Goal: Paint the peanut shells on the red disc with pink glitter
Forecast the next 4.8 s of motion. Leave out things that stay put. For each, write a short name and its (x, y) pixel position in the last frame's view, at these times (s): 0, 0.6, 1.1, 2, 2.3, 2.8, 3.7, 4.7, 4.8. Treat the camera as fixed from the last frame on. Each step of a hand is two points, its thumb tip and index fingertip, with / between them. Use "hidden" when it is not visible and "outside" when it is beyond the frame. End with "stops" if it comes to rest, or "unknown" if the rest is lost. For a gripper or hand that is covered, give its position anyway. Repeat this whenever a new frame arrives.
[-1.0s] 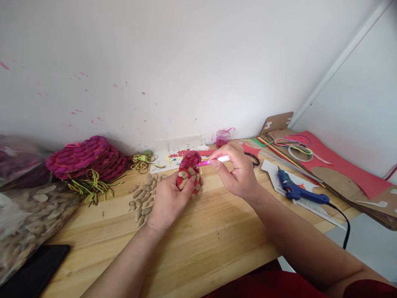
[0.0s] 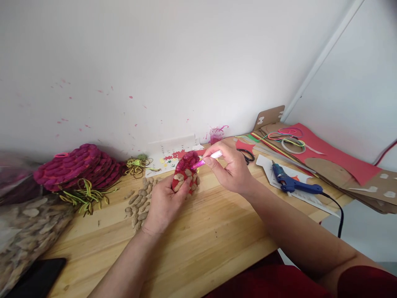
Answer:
white and pink paint brush: (207, 160) (211, 153) (213, 152) (210, 153) (211, 153) (210, 154) (211, 155) (202, 166) (204, 163)
left hand: (190, 180)/(185, 193) (190, 179)/(188, 186) (190, 176)/(189, 175) (183, 170)/(178, 170) (184, 172)/(181, 172) stops
right hand: (206, 157)/(206, 160) (211, 150)/(211, 152) (215, 146)/(214, 148) (213, 148)/(212, 150) (212, 148)/(212, 150) (207, 152)/(213, 154) (209, 150)/(212, 152) (198, 167)/(202, 169) (203, 162)/(205, 165)

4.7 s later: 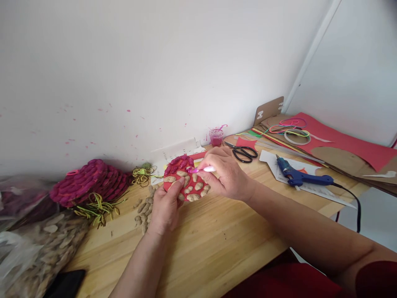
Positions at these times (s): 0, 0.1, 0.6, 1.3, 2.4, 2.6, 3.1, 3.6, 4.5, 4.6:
white and pink paint brush: (202, 170) (203, 166) (208, 157) (203, 167) (210, 157) (211, 154) (206, 158) stops
left hand: (188, 177)/(186, 177) (188, 177)/(185, 177) (184, 176)/(180, 177) (187, 177)/(185, 177) (181, 176)/(177, 176) stops
right hand: (198, 171)/(202, 173) (202, 166)/(205, 168) (207, 154)/(210, 156) (200, 168)/(202, 169) (211, 152)/(213, 153) (211, 150)/(213, 152) (209, 153)/(210, 155) (210, 151)/(212, 153) (208, 154)/(211, 156) (207, 154)/(211, 156)

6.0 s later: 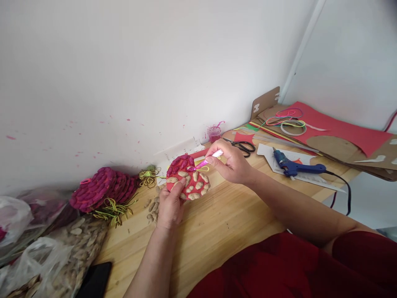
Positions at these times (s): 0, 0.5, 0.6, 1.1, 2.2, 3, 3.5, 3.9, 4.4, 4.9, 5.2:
left hand: (188, 178)/(185, 177) (186, 178)/(182, 177) (186, 178)/(183, 177) (183, 178)/(180, 175) (183, 178)/(180, 176) (188, 180)/(186, 178) (189, 181)/(188, 179) (190, 182)/(191, 186) (191, 182)/(192, 190) (191, 182)/(192, 188) (191, 182)/(193, 186)

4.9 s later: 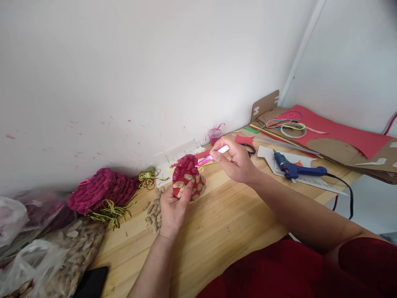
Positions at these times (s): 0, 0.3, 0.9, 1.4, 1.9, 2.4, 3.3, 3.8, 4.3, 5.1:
white and pink paint brush: (212, 156) (211, 158) (210, 159) (209, 161) (209, 161) (229, 121) (217, 128) (211, 148) (210, 157) (211, 156)
left hand: (191, 183)/(192, 190) (191, 184)/(193, 188) (191, 183)/(192, 189) (191, 183)/(193, 187) (191, 184)/(193, 186) (191, 180)/(191, 179) (189, 179)/(188, 180) (186, 180)/(187, 181) (189, 183)/(190, 189) (189, 183)/(189, 191)
right hand: (209, 154)/(212, 157) (208, 156)/(212, 158) (208, 157)/(211, 159) (208, 156)/(212, 158) (207, 156)/(212, 159) (228, 116)/(231, 120) (213, 125)/(217, 127) (210, 138)/(216, 142) (205, 155)/(210, 154) (207, 152)/(213, 153)

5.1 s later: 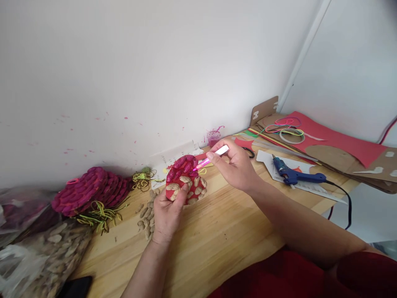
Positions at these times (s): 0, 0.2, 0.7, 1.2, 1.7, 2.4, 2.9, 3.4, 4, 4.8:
left hand: (186, 186)/(185, 194) (184, 185)/(184, 188) (184, 185)/(184, 186) (184, 186)/(184, 189) (182, 183)/(179, 187) (180, 182)/(177, 181) (180, 183)/(176, 181) (180, 182)/(176, 182) (179, 181)/(176, 181) (180, 181)/(175, 185)
right hand: (206, 154)/(212, 155) (207, 153)/(214, 154) (209, 152)/(213, 154) (207, 157)/(211, 159) (208, 158)/(212, 160) stops

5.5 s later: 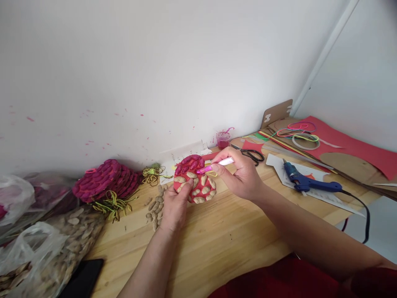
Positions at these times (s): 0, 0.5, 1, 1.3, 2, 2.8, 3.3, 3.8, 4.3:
white and pink paint brush: (215, 166) (214, 169) (213, 170) (213, 170) (210, 174) (208, 176) (211, 170) (213, 171) (215, 164)
left hand: (194, 179)/(193, 179) (208, 188)/(203, 182) (205, 186)/(203, 186) (207, 188)/(203, 185) (201, 186)/(200, 188) (200, 188)/(198, 193) (202, 186)/(200, 189) (201, 183)/(198, 182) (204, 185)/(199, 183)
right hand: (213, 165)/(216, 165) (211, 166)/(215, 169) (209, 168)/(213, 170) (209, 166)/(214, 168) (205, 175)/(209, 176) (205, 177)/(206, 180) (208, 171)/(210, 173) (209, 170)/(211, 171) (214, 163)/(217, 164)

